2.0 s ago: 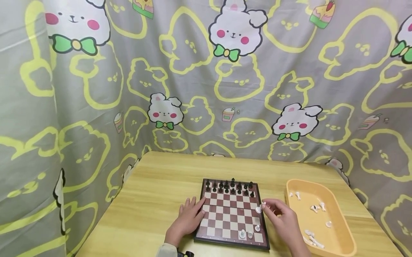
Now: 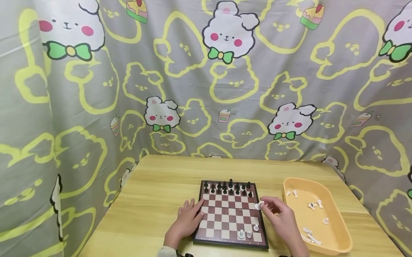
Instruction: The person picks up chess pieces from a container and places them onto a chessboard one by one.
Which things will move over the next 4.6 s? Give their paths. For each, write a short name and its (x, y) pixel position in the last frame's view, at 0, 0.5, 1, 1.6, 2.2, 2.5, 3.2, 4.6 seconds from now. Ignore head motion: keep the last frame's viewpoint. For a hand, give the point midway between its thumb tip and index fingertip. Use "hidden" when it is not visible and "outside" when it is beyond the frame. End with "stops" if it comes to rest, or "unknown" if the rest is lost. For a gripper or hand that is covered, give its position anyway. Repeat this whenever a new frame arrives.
white chess king: (259, 206) (251, 197) (247, 205) (233, 216) (233, 221) (234, 225) stops
right hand: (261, 204) (258, 193) (250, 200) (236, 215) (234, 219) (232, 223) stops

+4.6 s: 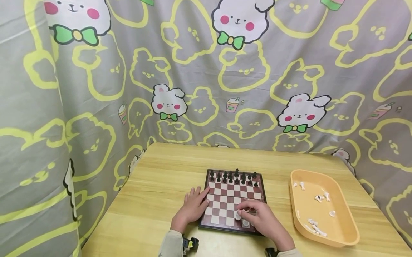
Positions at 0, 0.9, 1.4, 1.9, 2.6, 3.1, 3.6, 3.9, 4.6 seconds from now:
right hand: (237, 213) (237, 217) (239, 218) (238, 219) (239, 220) (265, 202) (309, 212) (305, 225) unknown

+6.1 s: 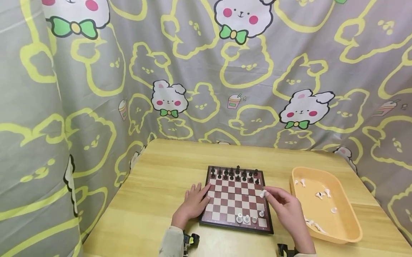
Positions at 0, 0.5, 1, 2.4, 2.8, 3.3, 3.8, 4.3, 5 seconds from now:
white chess knight: (263, 194) (262, 198) (250, 200) (214, 215) stops
right hand: (267, 192) (265, 195) (250, 201) (215, 214) (215, 215) (215, 215) (215, 215) (216, 215) (268, 190)

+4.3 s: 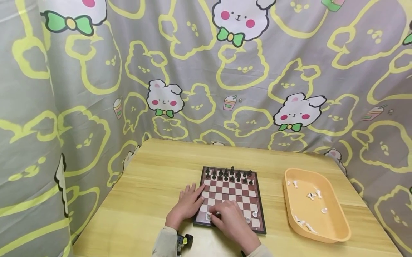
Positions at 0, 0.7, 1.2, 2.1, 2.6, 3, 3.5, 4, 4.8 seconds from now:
white chess bishop: hidden hidden hidden hidden (294, 186) (284, 185) (279, 191) (260, 192) (219, 215)
right hand: (210, 216) (262, 191) unknown

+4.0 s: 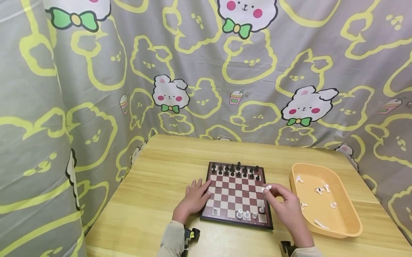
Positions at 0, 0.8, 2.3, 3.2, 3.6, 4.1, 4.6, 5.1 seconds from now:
white chess bishop: (267, 188) (226, 211) stops
white chess pawn: (304, 205) (304, 205) (304, 205) (304, 205) (304, 205) (304, 205) (301, 198) (299, 191)
right hand: (265, 190) (223, 212) (221, 212) (289, 178) (308, 199) unknown

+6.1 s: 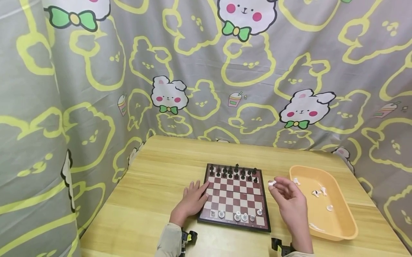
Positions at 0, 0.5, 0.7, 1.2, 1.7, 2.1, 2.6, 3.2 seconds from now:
white chess pawn: (272, 184) (257, 195) (256, 203) (252, 209) stops
right hand: (273, 184) (259, 196) (256, 201) (252, 211) stops

